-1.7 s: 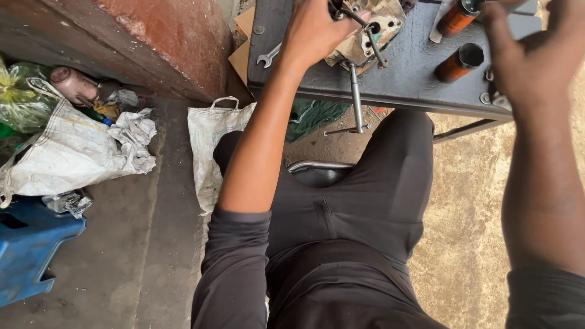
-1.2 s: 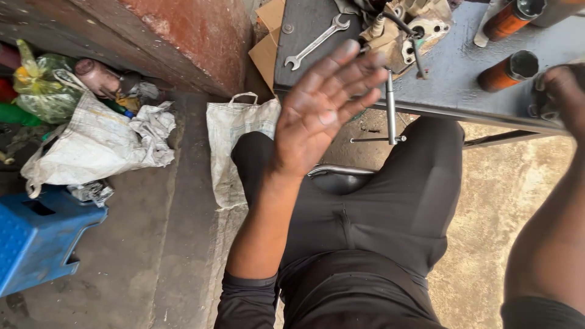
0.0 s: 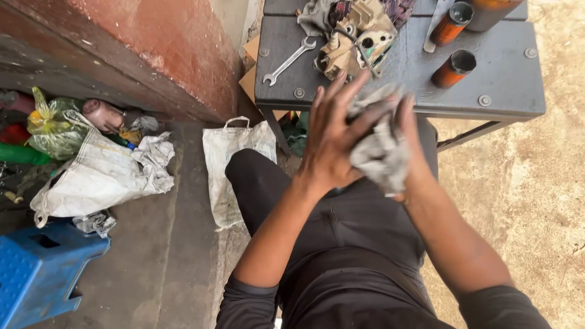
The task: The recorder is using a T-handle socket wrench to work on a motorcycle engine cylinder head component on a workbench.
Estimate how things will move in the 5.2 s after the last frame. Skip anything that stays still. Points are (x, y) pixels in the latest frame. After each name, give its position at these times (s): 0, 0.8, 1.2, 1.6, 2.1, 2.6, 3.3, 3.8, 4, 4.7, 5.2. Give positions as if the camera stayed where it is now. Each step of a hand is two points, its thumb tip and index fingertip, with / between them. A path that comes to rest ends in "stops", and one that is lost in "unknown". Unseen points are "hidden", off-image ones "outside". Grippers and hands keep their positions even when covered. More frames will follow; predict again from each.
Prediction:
grey wiping rag: (380, 146) (376, 162) (368, 151) (412, 160) (493, 79) (499, 78) stops
T-handle socket wrench: (359, 105) (359, 105) (359, 105) (359, 105) (359, 105) (344, 100) (321, 98) (313, 109) (319, 105) (324, 99) (334, 105)
engine cylinder head: (356, 44) (356, 44) (356, 44) (356, 44) (356, 44) (349, 45) (358, 52) (349, 51) (347, 61) (352, 56) (363, 54)
left hand: (395, 158)/(378, 102) (367, 159)/(359, 151) (283, 122)/(306, 141) (408, 213)/(413, 140) (373, 135)/(327, 103) (354, 121)/(345, 104) (318, 108)/(320, 113) (321, 124)/(318, 127) (324, 121)/(322, 124) (323, 119)/(322, 119) (337, 128)/(330, 127)
right hand: (418, 95)/(366, 92) (391, 160)/(332, 169) (349, 207)/(327, 162) (429, 152)/(425, 141) (515, 56)/(524, 42) (324, 68)/outside (316, 49)/(339, 16) (362, 11)/outside (321, 34)/(334, 1) (325, 61)/(345, 12) (327, 71)/(350, 27)

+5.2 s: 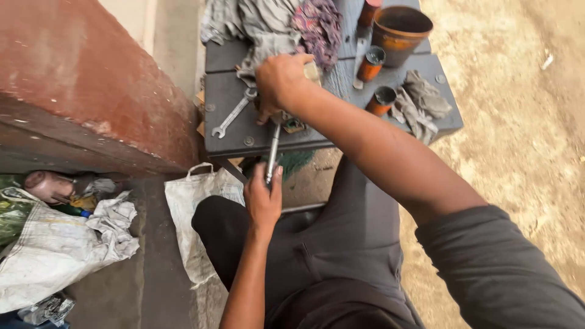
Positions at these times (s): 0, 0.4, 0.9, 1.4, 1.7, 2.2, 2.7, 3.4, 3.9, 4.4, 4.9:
T-handle socket wrench: (273, 154) (262, 150) (255, 157) (260, 161) (260, 159) (253, 157) (255, 161) (249, 173) (218, 183) (237, 165) (224, 164)
engine cylinder head: (292, 102) (287, 99) (288, 104) (289, 107) (290, 103) (285, 104) (288, 108) (294, 112) (286, 110) (278, 108) (275, 120)
left hand: (282, 172)/(276, 171) (265, 187)/(247, 166) (289, 206)/(273, 172) (272, 196)/(265, 173) (261, 189)/(247, 164) (282, 204)/(274, 174) (261, 195)/(252, 170) (270, 197)/(248, 173) (277, 206)/(259, 176) (262, 189)/(248, 167) (267, 200)/(265, 169)

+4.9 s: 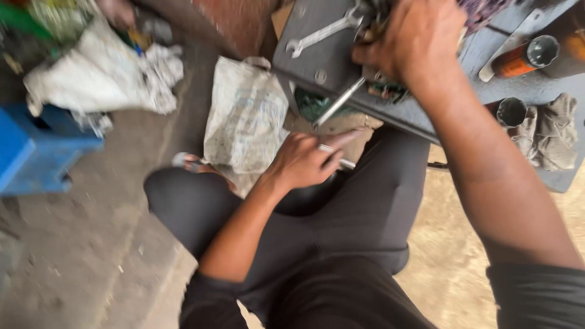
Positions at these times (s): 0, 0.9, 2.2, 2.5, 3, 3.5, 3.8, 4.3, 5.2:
T-handle socket wrench: (338, 103) (346, 90) (356, 91) (351, 92) (359, 88) (351, 94) (349, 87) (350, 84) (349, 90)
engine cylinder head: (391, 69) (409, 62) (421, 57) (417, 56) (417, 53) (410, 57) (416, 56) (414, 53) (415, 62)
left hand: (335, 152)/(354, 121) (334, 146)/(342, 123) (335, 134)/(338, 100) (336, 144)/(339, 112) (338, 147)/(335, 142) (323, 125)/(324, 94) (328, 132)/(332, 94) (321, 120)/(319, 92) (328, 134)/(326, 131)
right hand: (355, 50)/(399, 20) (369, 50)/(418, 11) (377, 43)/(431, 24) (377, 43)/(430, 26) (369, 47)/(425, 33) (367, 50)/(420, 35) (376, 39)/(431, 19) (365, 49)/(416, 20) (375, 49)/(421, 27)

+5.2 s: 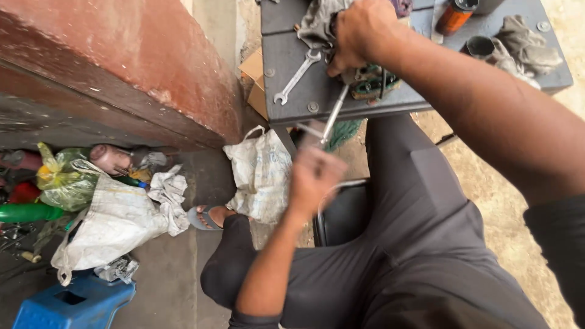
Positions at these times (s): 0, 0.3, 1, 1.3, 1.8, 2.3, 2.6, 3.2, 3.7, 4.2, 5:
left hand: (336, 159)/(332, 157) (359, 180)/(355, 153) (357, 179)/(349, 160) (344, 176)/(337, 149) (330, 158)/(325, 151) (347, 178)/(344, 155) (330, 161)/(320, 141) (316, 148)/(302, 121) (343, 176)/(343, 154) (332, 151)/(321, 123) (329, 153)/(308, 127)
right hand: (335, 78)/(360, 46) (335, 81)/(365, 53) (331, 77)/(360, 48) (330, 79)/(356, 42) (334, 77)/(354, 35) (334, 76)/(363, 44) (333, 73)/(364, 41) (332, 78)/(364, 46) (332, 73)/(361, 44) (330, 76)/(358, 37) (332, 73)/(362, 37)

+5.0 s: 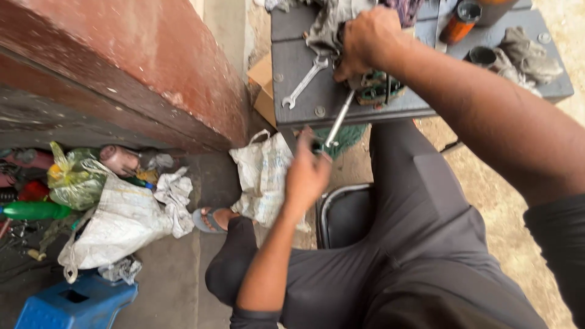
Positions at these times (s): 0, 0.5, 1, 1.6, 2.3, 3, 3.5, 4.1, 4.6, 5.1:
left hand: (333, 156)/(313, 131) (360, 175)/(356, 155) (313, 146)/(299, 127) (333, 153)/(326, 128) (326, 150)/(310, 119) (331, 158)/(321, 137) (351, 186)/(338, 164) (318, 156)/(299, 126) (363, 186)/(361, 162) (321, 146)/(307, 120)
right hand: (336, 78)/(366, 44) (338, 82)/(368, 53) (339, 83)/(366, 55) (339, 83)/(366, 50) (342, 87)/(369, 55) (339, 89)/(366, 56) (337, 86)/(360, 54) (341, 90)/(365, 59) (342, 81)/(361, 70) (345, 81)/(363, 57)

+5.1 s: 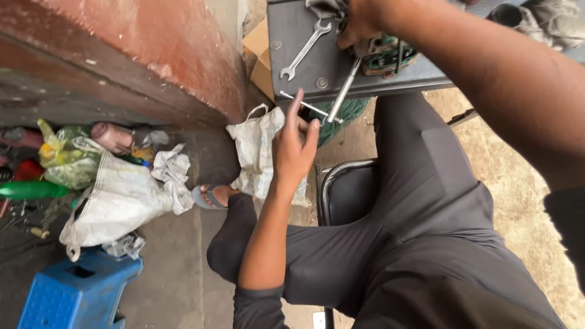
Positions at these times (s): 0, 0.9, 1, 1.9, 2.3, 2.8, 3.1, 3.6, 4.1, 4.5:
left hand: (316, 122)/(302, 94) (353, 152)/(344, 122) (314, 122)/(293, 91) (363, 170)/(360, 132) (341, 144)/(335, 125) (329, 143)/(312, 119) (319, 129)/(296, 101) (363, 167)/(361, 131) (326, 132)/(310, 104) (338, 149)/(329, 119)

